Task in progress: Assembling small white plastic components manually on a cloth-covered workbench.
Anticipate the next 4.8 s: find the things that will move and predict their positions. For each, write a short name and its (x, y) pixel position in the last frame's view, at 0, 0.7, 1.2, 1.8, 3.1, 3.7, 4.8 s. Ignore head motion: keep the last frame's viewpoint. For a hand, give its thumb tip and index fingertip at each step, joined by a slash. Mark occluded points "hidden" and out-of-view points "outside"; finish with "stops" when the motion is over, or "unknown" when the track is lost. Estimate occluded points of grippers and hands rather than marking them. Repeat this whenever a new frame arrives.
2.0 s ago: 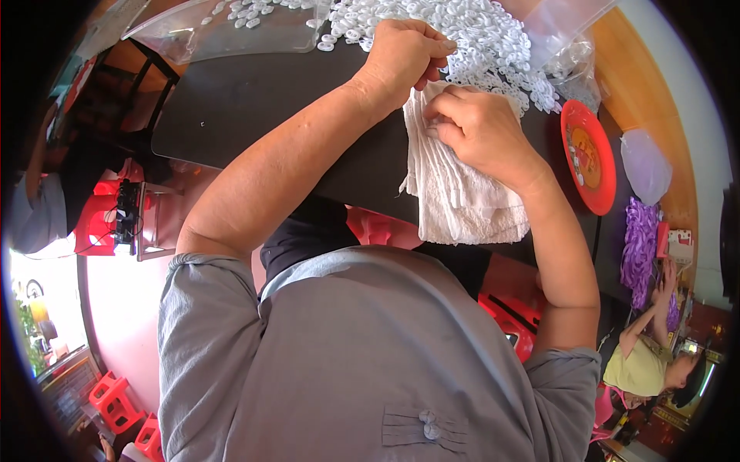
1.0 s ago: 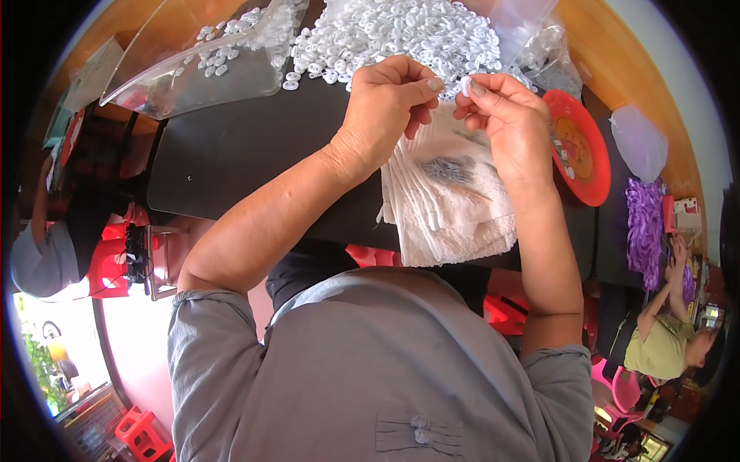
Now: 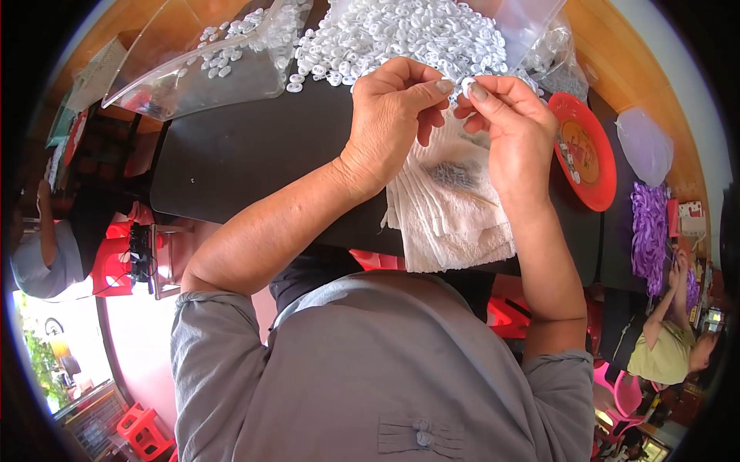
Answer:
small white oval plastic piece: (467, 85) (468, 102) (464, 112) (463, 121) (464, 111) (470, 117) hidden
left hand: (447, 83)/(440, 89) (472, 122)/(468, 88) (471, 132)/(468, 103) (475, 138)/(463, 117) (464, 133)/(463, 104) (471, 138)/(465, 110) (372, 61)/(364, 53)
right hand: (479, 90)/(473, 84) (488, 97)/(474, 95) (480, 104)/(468, 116) (473, 113)/(463, 127) (477, 98)/(463, 108) (484, 106)/(477, 122) (493, 93)/(487, 100)

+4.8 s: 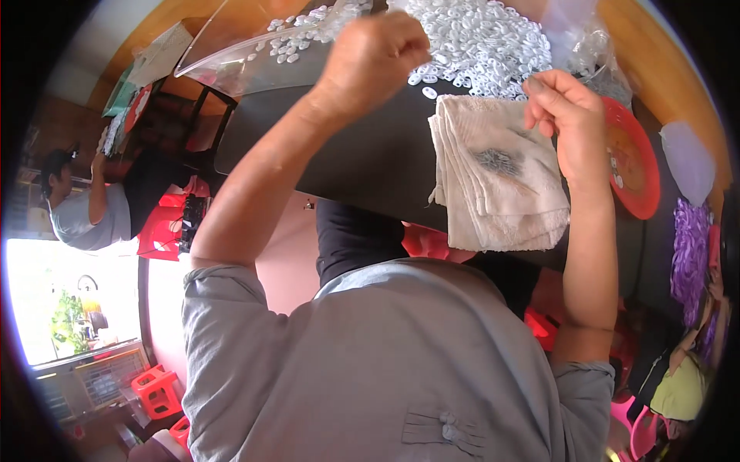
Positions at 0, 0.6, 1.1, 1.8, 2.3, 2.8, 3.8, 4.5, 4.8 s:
left hand: (424, 54)/(417, 47) (447, 87)/(444, 83) (454, 89)/(457, 79) (472, 86)/(470, 83) (470, 84)/(465, 82) (469, 84)/(462, 81) (475, 81)/(467, 79) stops
right hand: (531, 85)/(527, 92) (520, 140)/(521, 136) (515, 134)/(521, 131) (496, 135)/(498, 133) (489, 138)/(494, 134) stops

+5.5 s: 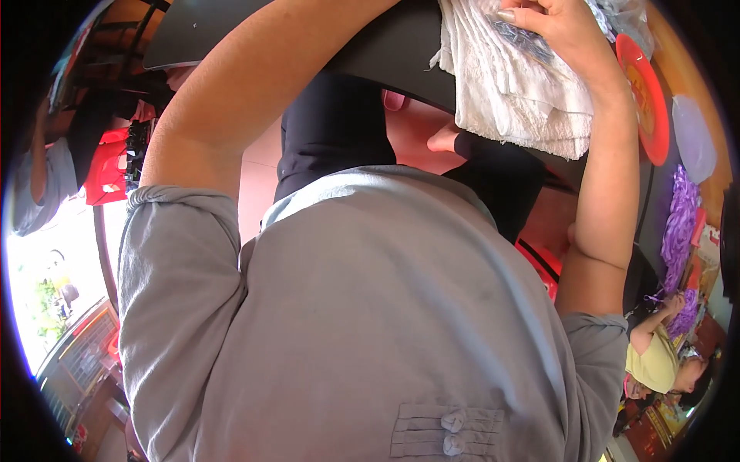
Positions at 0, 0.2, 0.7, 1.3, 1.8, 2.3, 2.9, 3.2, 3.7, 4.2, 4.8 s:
right hand: (507, 15)/(512, 15) (510, 14)/(513, 13) (512, 16)/(516, 18) (512, 16)/(514, 18) (527, 4)/(527, 1) outside outside outside outside outside outside

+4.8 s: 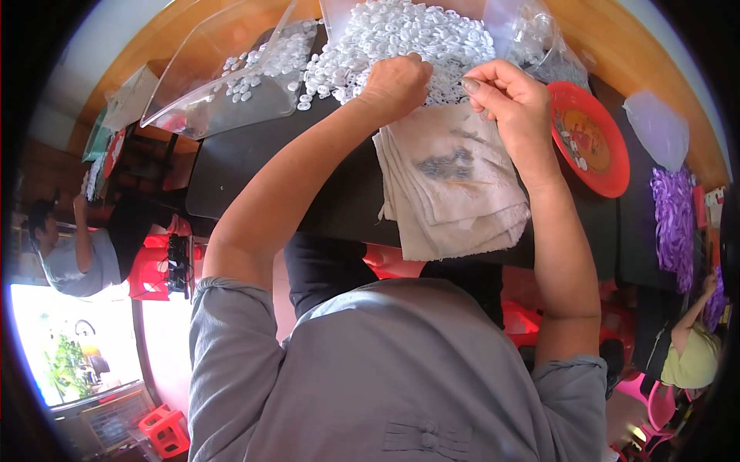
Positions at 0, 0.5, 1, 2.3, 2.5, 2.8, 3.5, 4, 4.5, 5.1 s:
left hand: (422, 86)/(420, 81) (443, 88)/(439, 94) (445, 93)/(442, 100) (437, 91)/(437, 96) stops
right hand: (469, 83)/(466, 83) (468, 82)/(467, 81) (457, 88)/(452, 93) (454, 89)/(448, 97) (460, 87)/(457, 89) (459, 87)/(457, 90) (458, 94)/(461, 91) (459, 93)/(461, 90) (467, 92)/(460, 85) (466, 91)/(460, 85)

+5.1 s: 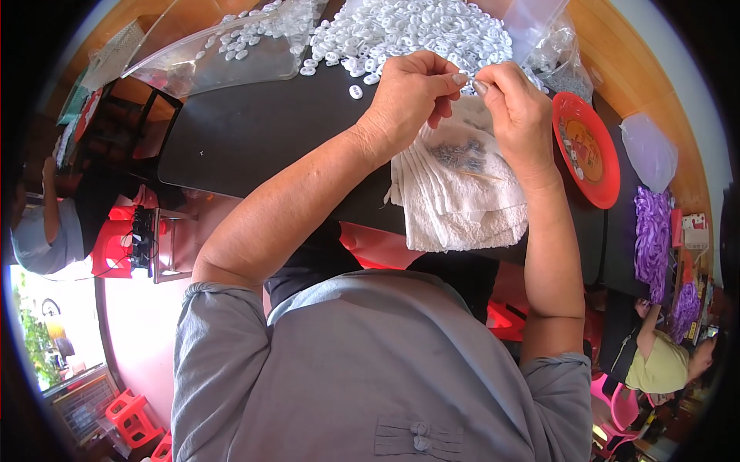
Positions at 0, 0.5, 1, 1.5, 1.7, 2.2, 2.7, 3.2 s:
right hand: (491, 85)/(487, 78) (485, 87)/(482, 80) (474, 81)/(469, 82) (470, 83)/(464, 84) (469, 80)/(464, 80) (483, 79)/(483, 74) (479, 84)/(478, 78) (476, 82)/(473, 80)

